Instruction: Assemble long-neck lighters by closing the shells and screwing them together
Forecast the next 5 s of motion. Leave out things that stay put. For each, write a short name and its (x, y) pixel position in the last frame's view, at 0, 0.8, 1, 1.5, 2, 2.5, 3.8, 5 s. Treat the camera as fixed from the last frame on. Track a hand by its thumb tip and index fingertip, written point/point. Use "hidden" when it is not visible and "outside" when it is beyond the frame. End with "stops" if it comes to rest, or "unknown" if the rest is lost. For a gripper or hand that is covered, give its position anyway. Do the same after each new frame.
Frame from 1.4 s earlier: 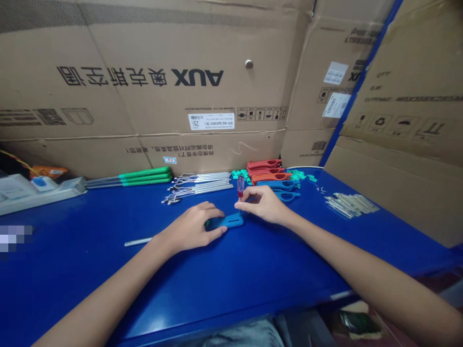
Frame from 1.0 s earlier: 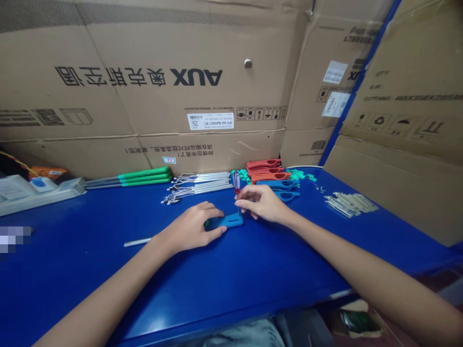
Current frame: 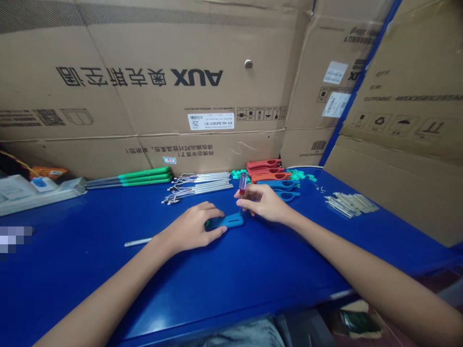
small screwdriver with red and clear handle: (242, 192) (242, 192) (242, 190) (241, 193) (239, 191) (232, 192) (258, 212) (257, 173)
right hand: (234, 203)/(236, 201) (232, 202)/(244, 202) (233, 201)/(238, 200) (234, 202)/(242, 202) (238, 200)/(235, 203) (233, 204)/(236, 204) (260, 221)/(254, 217) (244, 190)/(243, 195)

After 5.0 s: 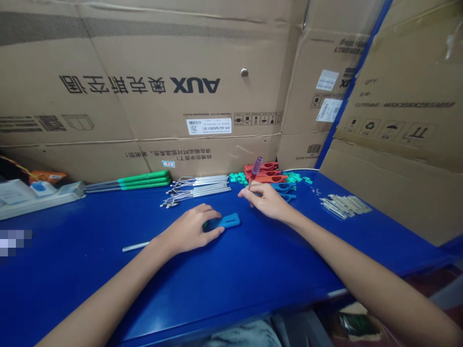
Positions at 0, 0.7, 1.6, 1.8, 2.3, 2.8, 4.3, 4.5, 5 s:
small screwdriver with red and clear handle: (253, 176) (231, 187) (246, 194) (245, 194) (243, 194) (240, 196) stops
right hand: (241, 193)/(240, 198) (236, 209)/(235, 182) (235, 201)/(240, 195) (235, 203)/(239, 198) (234, 203)/(240, 201) (231, 207)/(239, 205) (232, 210)/(239, 208) (230, 212)/(240, 206) (235, 206)/(234, 208)

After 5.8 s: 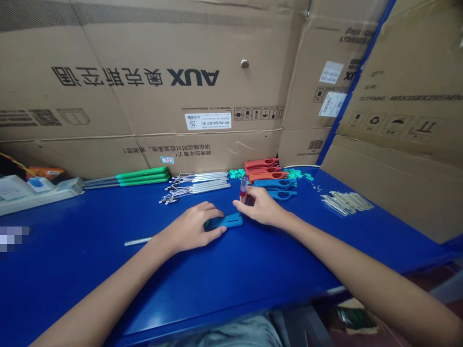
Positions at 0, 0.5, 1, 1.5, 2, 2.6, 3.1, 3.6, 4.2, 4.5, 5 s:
right hand: (233, 203)/(242, 205) (234, 205)/(237, 169) (239, 195)/(235, 168) (243, 190)/(236, 171) (242, 189)/(236, 171) (243, 190)/(235, 174) (241, 192)/(235, 175) (243, 189)/(235, 173) (241, 192)/(238, 176) stops

